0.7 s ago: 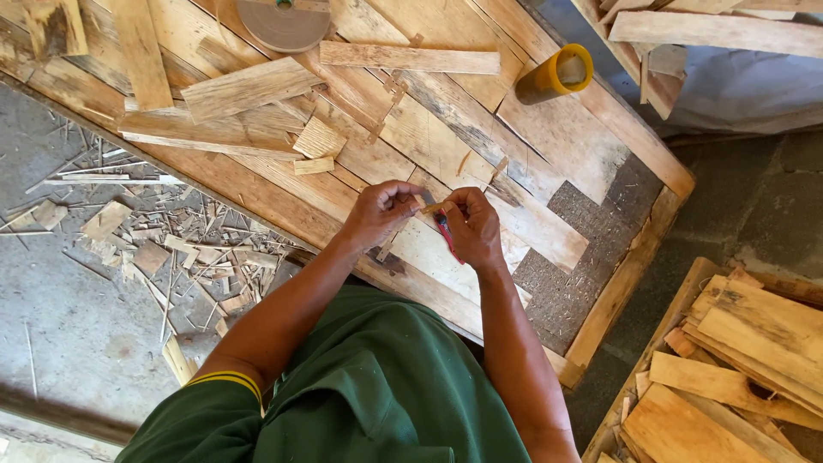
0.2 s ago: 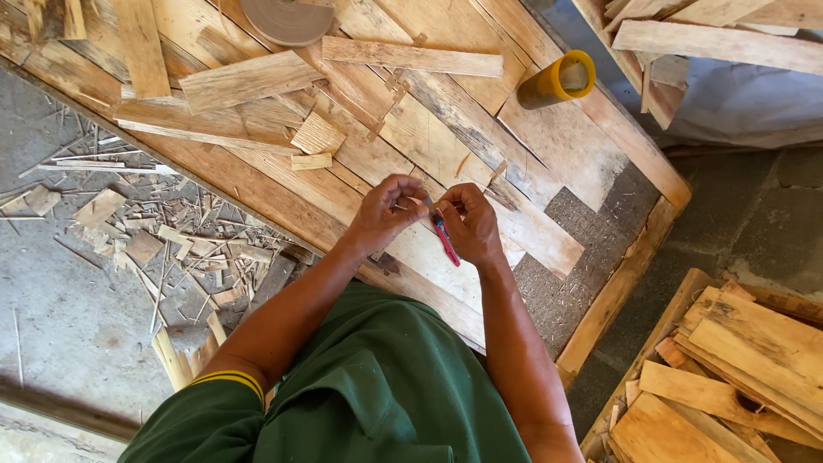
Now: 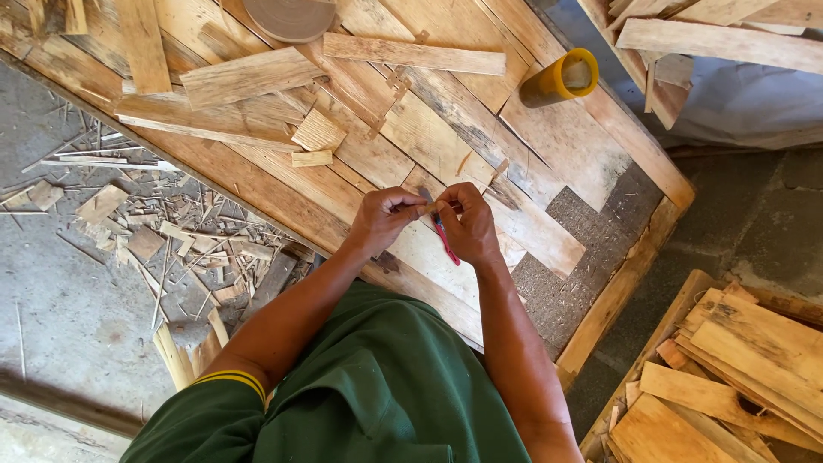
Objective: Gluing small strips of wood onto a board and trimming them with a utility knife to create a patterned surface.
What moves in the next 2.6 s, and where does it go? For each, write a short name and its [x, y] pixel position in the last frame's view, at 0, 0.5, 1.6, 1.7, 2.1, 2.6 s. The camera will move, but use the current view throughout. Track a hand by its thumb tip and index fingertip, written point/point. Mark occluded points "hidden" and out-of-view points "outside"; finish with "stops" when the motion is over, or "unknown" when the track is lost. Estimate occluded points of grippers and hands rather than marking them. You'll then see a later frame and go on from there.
small thin tan strip: [428, 208] [431, 212] [448, 196] [446, 188] [432, 156] [429, 151]
left hand: [423, 210]/[424, 205] [419, 212]/[417, 205] [408, 209]/[400, 213] [405, 193]/[395, 199] [394, 173]/[408, 136] [394, 185]/[417, 157]
right hand: [440, 203]/[442, 201] [445, 205]/[446, 204] [462, 191]/[462, 191] [458, 183]/[458, 181] [434, 158]/[432, 159] [430, 150]/[430, 152]

